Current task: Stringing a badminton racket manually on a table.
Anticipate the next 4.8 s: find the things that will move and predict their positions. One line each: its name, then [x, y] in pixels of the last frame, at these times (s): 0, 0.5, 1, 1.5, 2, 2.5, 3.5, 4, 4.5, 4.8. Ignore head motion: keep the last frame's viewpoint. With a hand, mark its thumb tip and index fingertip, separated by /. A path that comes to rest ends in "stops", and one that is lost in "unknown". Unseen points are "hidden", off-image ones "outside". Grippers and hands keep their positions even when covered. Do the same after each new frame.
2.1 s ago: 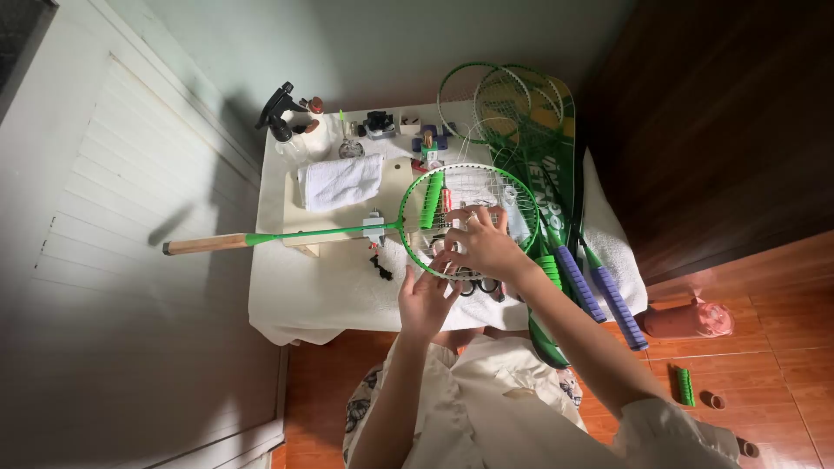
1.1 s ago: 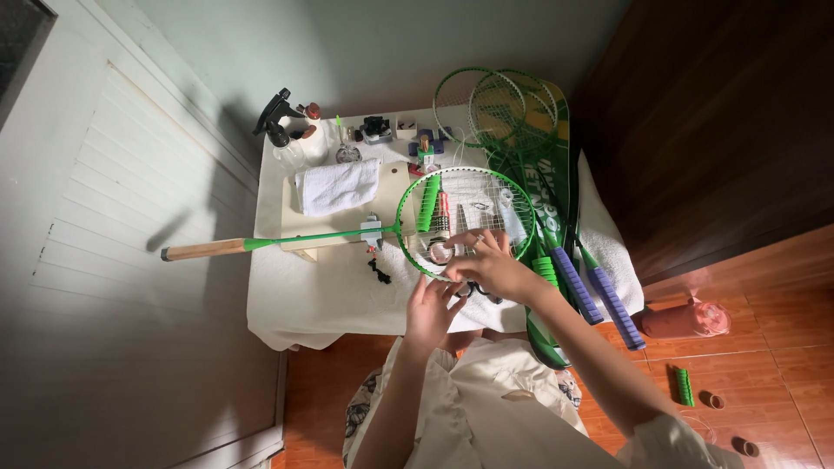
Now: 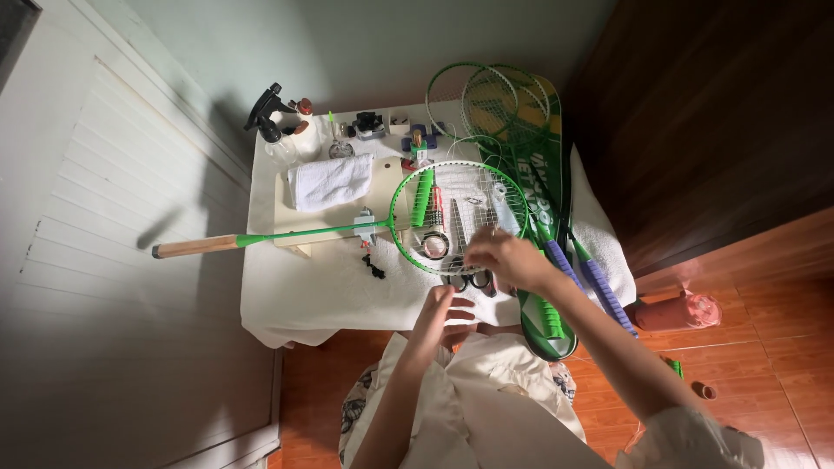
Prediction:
left hand: [451, 289]/[458, 294] [451, 275]/[461, 267] stops
right hand: [472, 264]/[468, 260] [473, 246]/[462, 246] [463, 246]/[467, 247] [465, 244]/[464, 246] [472, 242]/[461, 240] [473, 245]/[468, 245] [475, 246]/[463, 244] stops

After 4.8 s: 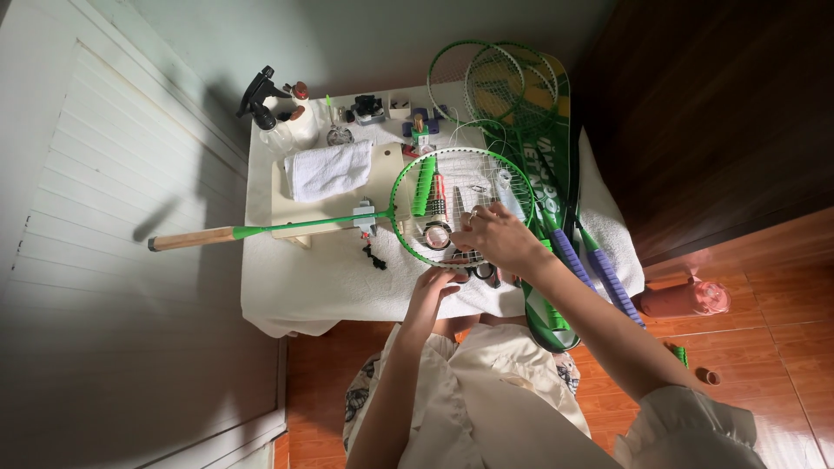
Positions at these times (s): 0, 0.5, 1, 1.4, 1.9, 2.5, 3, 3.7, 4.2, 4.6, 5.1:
thin white racket string: [456, 254] [455, 260] [483, 297] [535, 309] [577, 312] [465, 308] [537, 314] [526, 285] [524, 315] [578, 338] [506, 288]
left hand: [448, 269]/[460, 266] [466, 273]/[472, 271] [490, 310]/[492, 313] [427, 260]/[438, 263] outside/[459, 347] [523, 339]/[525, 226] [402, 183]/[400, 171] [402, 185]/[396, 201] stops
right hand: [472, 240]/[458, 237] [462, 251]/[462, 249] [487, 296]/[478, 288] [571, 331]/[573, 331] [654, 312]/[651, 315] [464, 292]/[455, 293] [583, 341]/[571, 331] [521, 289]/[515, 287] [528, 318]/[524, 315] [686, 381]/[690, 368] [479, 288]/[475, 292]

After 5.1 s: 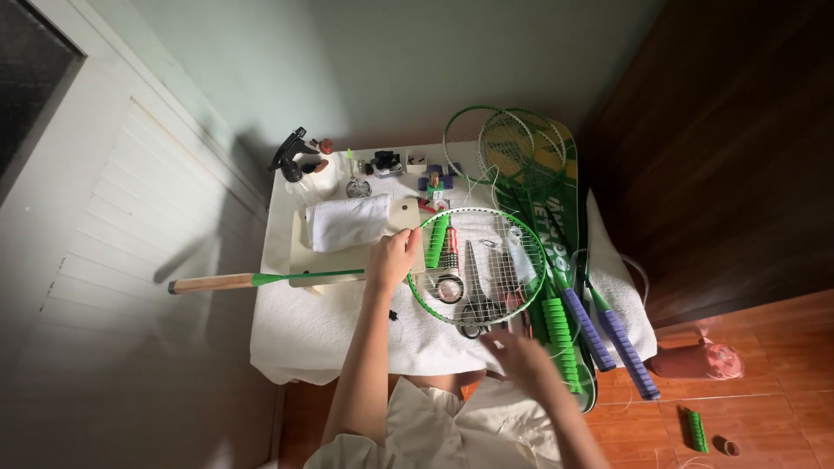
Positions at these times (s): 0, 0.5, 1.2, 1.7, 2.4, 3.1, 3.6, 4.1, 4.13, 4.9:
thin white racket string: [521, 341] [576, 368] [497, 333] [547, 364] [609, 397] [591, 403] [519, 362] [503, 380] [503, 379] [475, 316]
left hand: [418, 231]/[411, 245] [420, 230]/[412, 245] [418, 230]/[410, 244] [416, 229]/[410, 243] [417, 230]/[410, 242] [474, 352]/[487, 350] [500, 354]/[496, 364] [477, 356]/[480, 373] [475, 356]/[478, 374] [442, 304]/[445, 331]
right hand: [493, 340]/[490, 343] [653, 402]/[655, 392] [494, 339]/[493, 330] [498, 348]/[498, 338] [628, 428]/[621, 434] [696, 299]/[691, 312] [509, 216]/[507, 223] [508, 213]/[506, 223] [508, 214]/[506, 223] [495, 274]/[478, 283]

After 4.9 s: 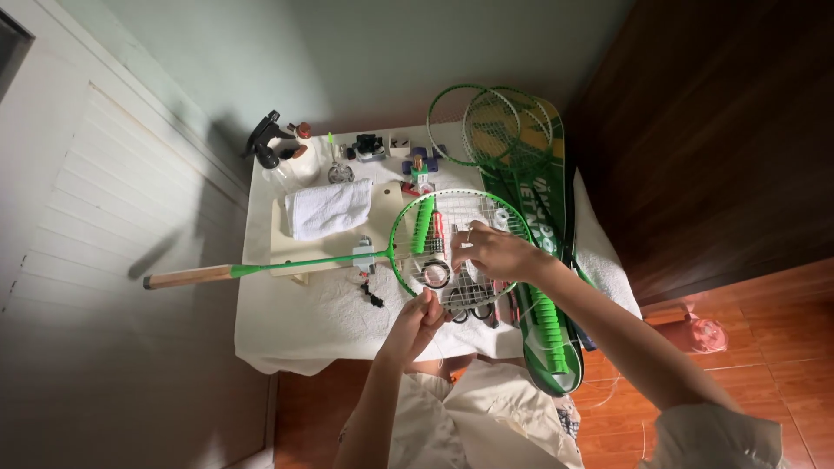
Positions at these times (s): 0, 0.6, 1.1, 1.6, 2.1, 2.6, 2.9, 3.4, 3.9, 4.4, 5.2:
thin white racket string: [456, 300] [458, 301] [454, 300] [451, 304] [489, 352] [488, 362] [486, 362] [517, 363] [559, 357] [470, 328] [461, 317]
left hand: [424, 289]/[428, 316] [425, 287]/[429, 313] [426, 289]/[431, 314] [429, 291]/[431, 316] [494, 354]/[483, 361] [478, 360]/[471, 364] [479, 360]/[470, 365] [404, 380]/[414, 389] [379, 362]/[384, 367] [417, 301]/[440, 297] [412, 294]/[448, 287]
right hand: [476, 256]/[459, 266] [466, 245]/[456, 248] [470, 223]/[458, 225] [467, 202]/[452, 203] [491, 201]/[493, 208] [494, 199]/[494, 209] [505, 205]/[507, 202] [601, 277]/[584, 270] [578, 320]/[571, 320] [464, 337]/[475, 340] [460, 330]/[472, 336]

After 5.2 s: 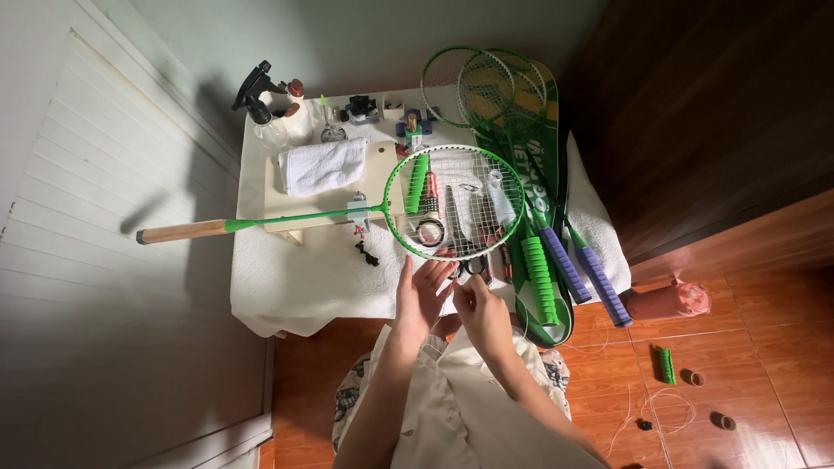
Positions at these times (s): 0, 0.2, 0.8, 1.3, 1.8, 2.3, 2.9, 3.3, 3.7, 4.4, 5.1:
thin white racket string: [457, 278] [457, 276] [458, 274] [448, 264] [441, 261] [452, 264] [444, 258] [442, 256] [443, 267] stops
left hand: [408, 256]/[444, 249] [402, 254]/[446, 247] [400, 255]/[443, 249] [396, 259]/[438, 250] [393, 262]/[434, 252] [390, 262]/[430, 249] [392, 263]/[431, 257] [430, 262]/[429, 246] [432, 253]/[437, 250] [434, 251]/[429, 248] [434, 243]/[441, 244]
right hand: [456, 290]/[468, 296] [453, 290]/[465, 295] [455, 287]/[467, 292] [454, 279]/[455, 258] [456, 275]/[450, 258] [456, 275]/[457, 257] [452, 257]/[450, 254] [441, 236]/[441, 236] [426, 243]/[424, 240] [430, 245]/[425, 240] [430, 226]/[432, 221]

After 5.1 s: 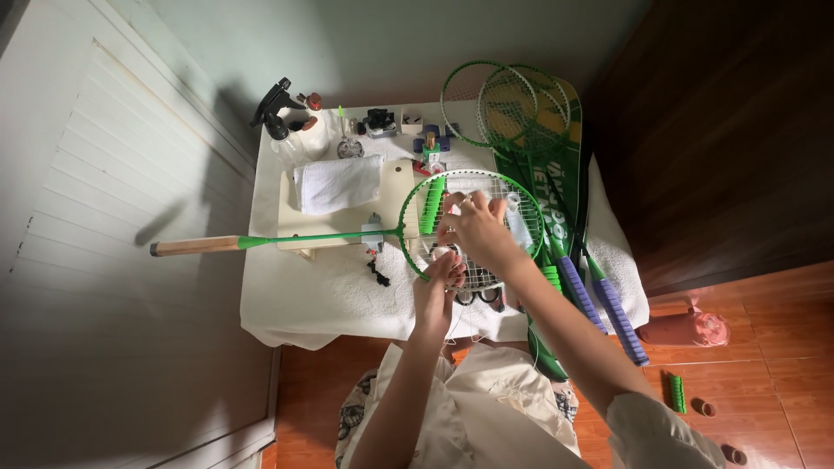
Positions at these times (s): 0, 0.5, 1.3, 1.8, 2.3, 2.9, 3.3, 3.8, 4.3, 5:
left hand: [447, 257]/[454, 257] [425, 261]/[445, 262] [409, 258]/[441, 253] [414, 253]/[446, 252] [414, 253]/[445, 255] [406, 251]/[438, 243] [406, 246]/[442, 242] [407, 248]/[443, 242] [398, 244]/[435, 233] [401, 240]/[441, 234]
right hand: [444, 239]/[446, 235] [452, 262]/[450, 253] [447, 253]/[440, 243] [449, 233]/[451, 226] [447, 254]/[447, 246] [445, 245]/[444, 236] [442, 230]/[443, 224] [442, 244]/[442, 236] [439, 234]/[436, 223] [439, 234]/[439, 225]

